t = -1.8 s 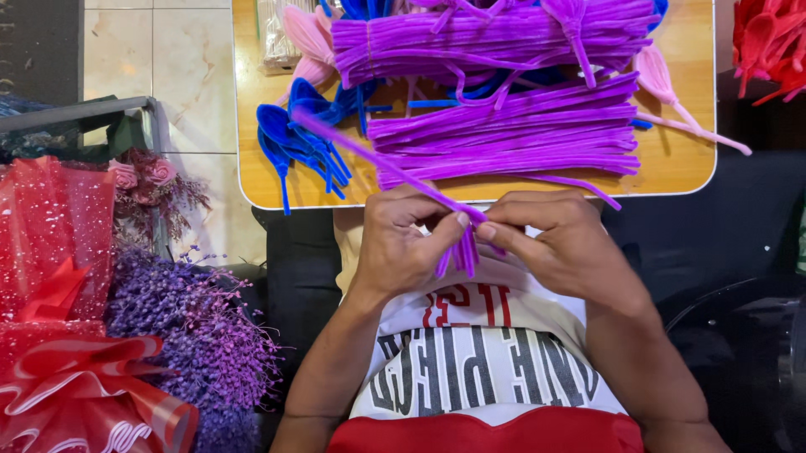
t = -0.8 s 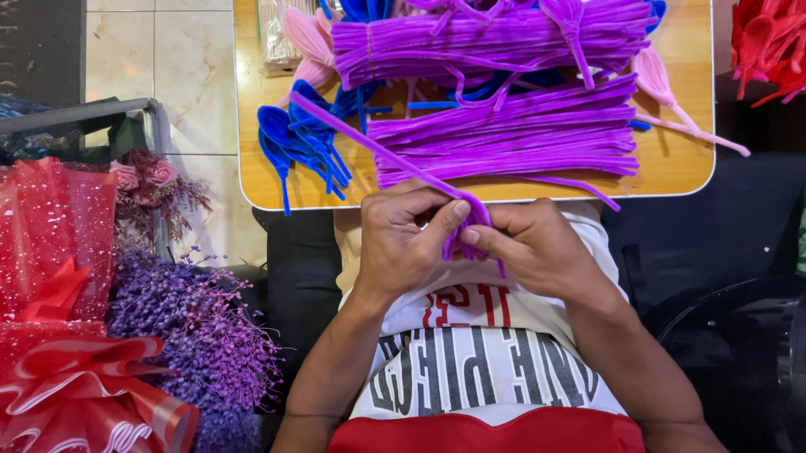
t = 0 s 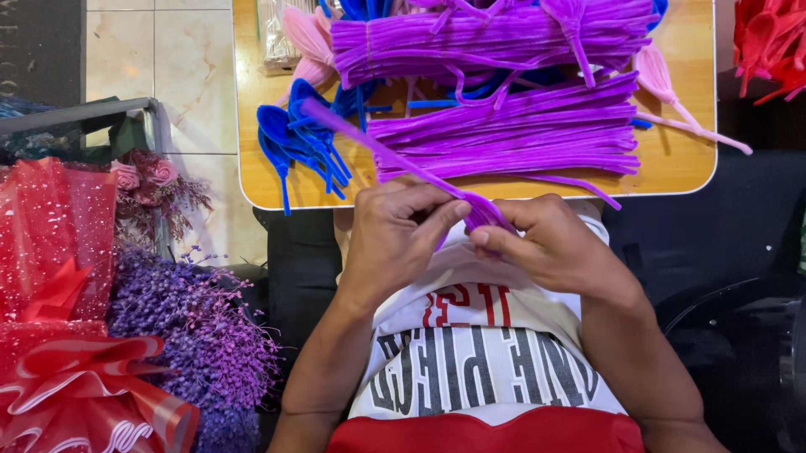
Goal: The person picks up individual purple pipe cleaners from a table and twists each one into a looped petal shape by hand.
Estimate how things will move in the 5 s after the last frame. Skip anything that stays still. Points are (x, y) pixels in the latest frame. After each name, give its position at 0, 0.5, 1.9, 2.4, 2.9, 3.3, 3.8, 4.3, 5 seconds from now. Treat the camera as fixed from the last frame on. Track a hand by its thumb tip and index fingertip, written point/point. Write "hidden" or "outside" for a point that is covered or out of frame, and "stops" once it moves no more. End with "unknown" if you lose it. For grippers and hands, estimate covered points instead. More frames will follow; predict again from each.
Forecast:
purple pipe cleaner petal: (481, 214) (472, 207) (480, 206) (481, 205) (459, 214) (462, 215) (451, 235) (473, 246) (476, 242)
left hand: (468, 201)/(463, 204) (462, 182)/(458, 192) (463, 200)/(460, 196) (470, 198)/(467, 196) (447, 185)/(450, 215) (439, 182)/(443, 215) (419, 193)/(444, 205) (467, 243)/(460, 260) (466, 233)/(466, 248)
right hand: (473, 229)/(486, 253) (456, 229)/(454, 257) (486, 224)/(495, 261) (478, 221)/(467, 244) (469, 231)/(484, 266) (482, 231)/(493, 270) (480, 246)/(507, 275) (474, 255)/(505, 268) (478, 232)/(468, 237)

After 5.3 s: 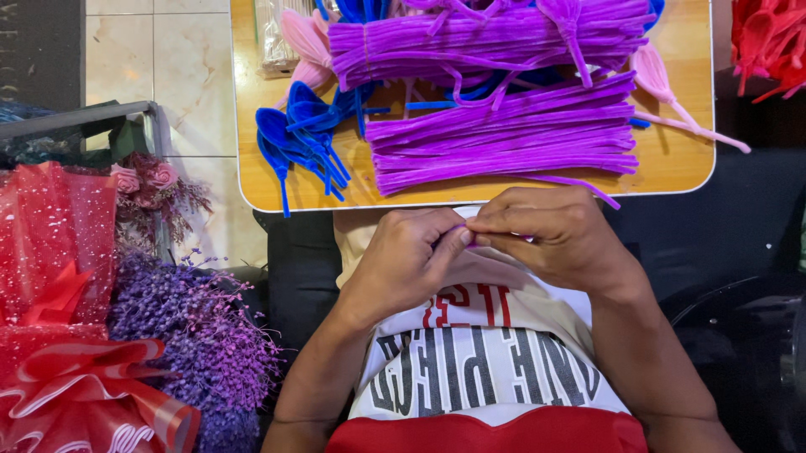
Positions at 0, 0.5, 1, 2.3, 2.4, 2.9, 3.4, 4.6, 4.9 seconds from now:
purple pipe cleaner petal: (471, 238) (451, 230) hidden (476, 217) (492, 235) (460, 206) (497, 260) (442, 235) (463, 229)
left hand: (466, 229)/(471, 242) (465, 220)/(470, 231) (466, 217)/(475, 227) (464, 223)/(467, 227) (471, 243)/(483, 245) (461, 211)/(468, 207) (494, 262)/(505, 257) (460, 232)/(469, 229) (465, 231)/(471, 231)
right hand: (473, 238)/(467, 232) (472, 231)/(467, 222) (471, 219)/(466, 228) (517, 240)/(514, 234) (506, 226)/(506, 224) (470, 242)/(474, 251) (496, 226)/(498, 235) (469, 228)/(470, 228) (468, 226)/(478, 235)

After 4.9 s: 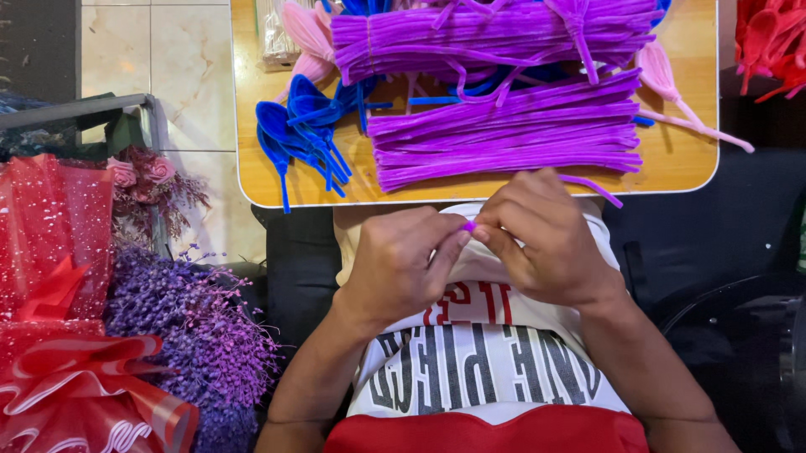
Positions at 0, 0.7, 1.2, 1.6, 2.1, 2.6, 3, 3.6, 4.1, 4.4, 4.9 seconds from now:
purple pipe cleaner petal: (467, 228) (446, 230) (447, 227) (447, 235) (438, 198) (458, 200) (461, 210) (478, 185) (480, 188) (480, 189) (497, 209)
left hand: (469, 229)/(475, 230) (462, 231)/(471, 238) (459, 229)/(470, 229) (466, 237)/(473, 239) (460, 208)/(445, 167) (470, 195)/(467, 189) (470, 187)/(467, 190) (481, 202)/(468, 205) (481, 215)/(477, 214) (478, 217)/(472, 236) (478, 236)/(464, 258)
right hand: (472, 225)/(481, 234) (479, 232)/(484, 236) (488, 224)/(483, 222) (476, 228)/(475, 232) (485, 223)/(487, 215) (462, 221)/(462, 243) (463, 228)/(467, 254) (476, 206)/(478, 199) (483, 198)/(486, 197) (482, 197)/(488, 211) (472, 219)/(478, 217)

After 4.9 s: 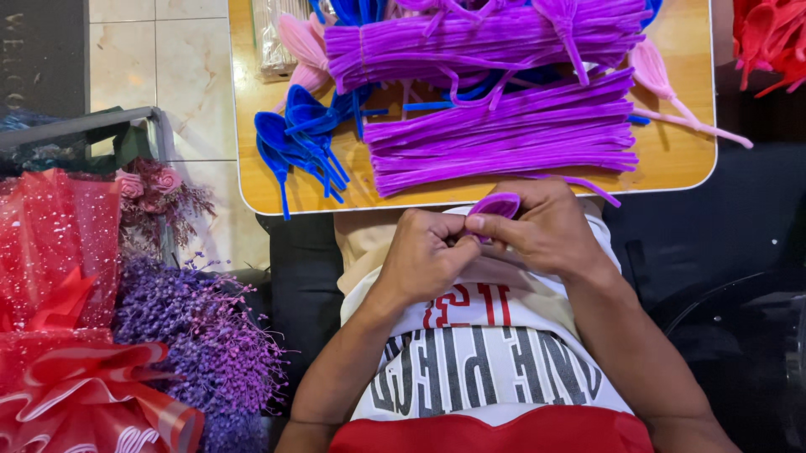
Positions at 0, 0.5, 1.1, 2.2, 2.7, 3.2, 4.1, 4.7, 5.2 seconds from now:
purple pipe cleaner petal: (494, 210) (486, 217) (484, 213) (476, 254) (465, 196) (457, 209) (458, 204) stops
left hand: (474, 237)/(462, 259) (473, 244)/(457, 268) (471, 248)/(450, 273) (493, 221)/(478, 251) (468, 187)/(468, 174) (450, 179)/(449, 203) (456, 179)/(455, 196) (450, 164)/(468, 192) (452, 172)/(438, 200)
right hand: (469, 221)/(475, 219) (487, 184)/(491, 226) (487, 165)/(495, 210) (486, 208)/(470, 213) (464, 207)/(454, 193) (463, 202)/(467, 247) (459, 209)/(465, 247) (465, 214)/(457, 230) (461, 211)/(469, 238)

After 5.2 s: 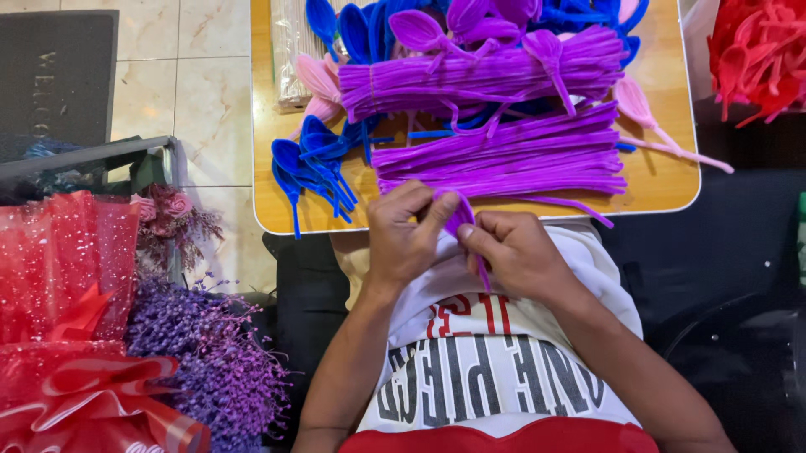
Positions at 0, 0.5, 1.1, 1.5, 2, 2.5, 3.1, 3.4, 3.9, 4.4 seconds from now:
purple pipe cleaner petal: (460, 219) (504, 100) (483, 38) stops
purple pipe cleaner: hidden hidden hidden hidden hidden hidden (557, 112) (462, 219) (438, 212) (473, 238)
purple pipe cleaner: hidden hidden hidden hidden hidden hidden (565, 117) (426, 212) (409, 234) (440, 250)
left hand: (453, 191)/(440, 217) (436, 201)/(435, 187) (448, 174)/(444, 164) (433, 200)/(436, 198) (426, 205)/(430, 201) (426, 203)/(433, 193) (429, 202)/(418, 168) (437, 205)/(440, 198) (395, 189)/(413, 183) (419, 195)/(432, 196)
right hand: (462, 229)/(471, 255) (524, 121)/(519, 92) (498, 196)/(495, 182) (500, 196)/(505, 191) (497, 199)/(508, 196) (502, 191)/(511, 188) (580, 163)/(585, 154) (488, 234)/(485, 228) (502, 249)/(485, 237) (521, 216)/(511, 202)

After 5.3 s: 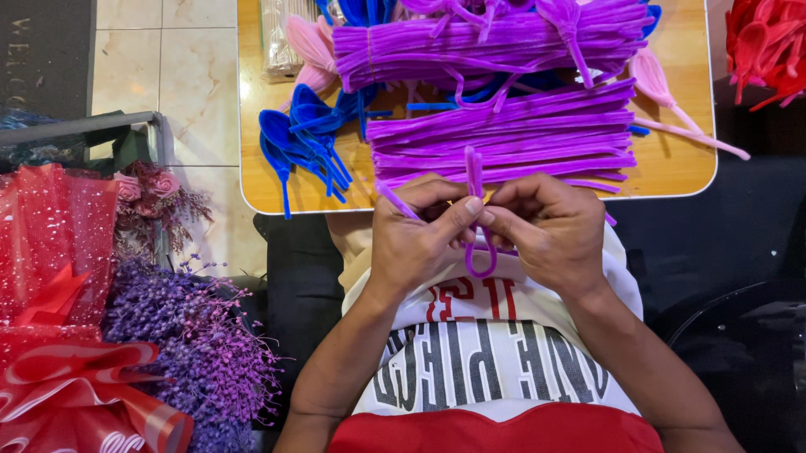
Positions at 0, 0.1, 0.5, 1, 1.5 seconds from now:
purple pipe cleaner: (477, 216) (476, 217) (453, 202) (437, 188) (435, 160)
purple pipe cleaner: (422, 221) (419, 220) (398, 212) (388, 209) (427, 219)
left hand: (480, 199)/(478, 198) (479, 201)/(477, 201) (434, 174)/(440, 180) (419, 166)/(425, 168) (492, 199)/(483, 194)
right hand: (483, 211)/(492, 199) (482, 215)/(496, 199) (492, 215)/(461, 237) (487, 236)/(478, 247) (486, 222)/(485, 229)

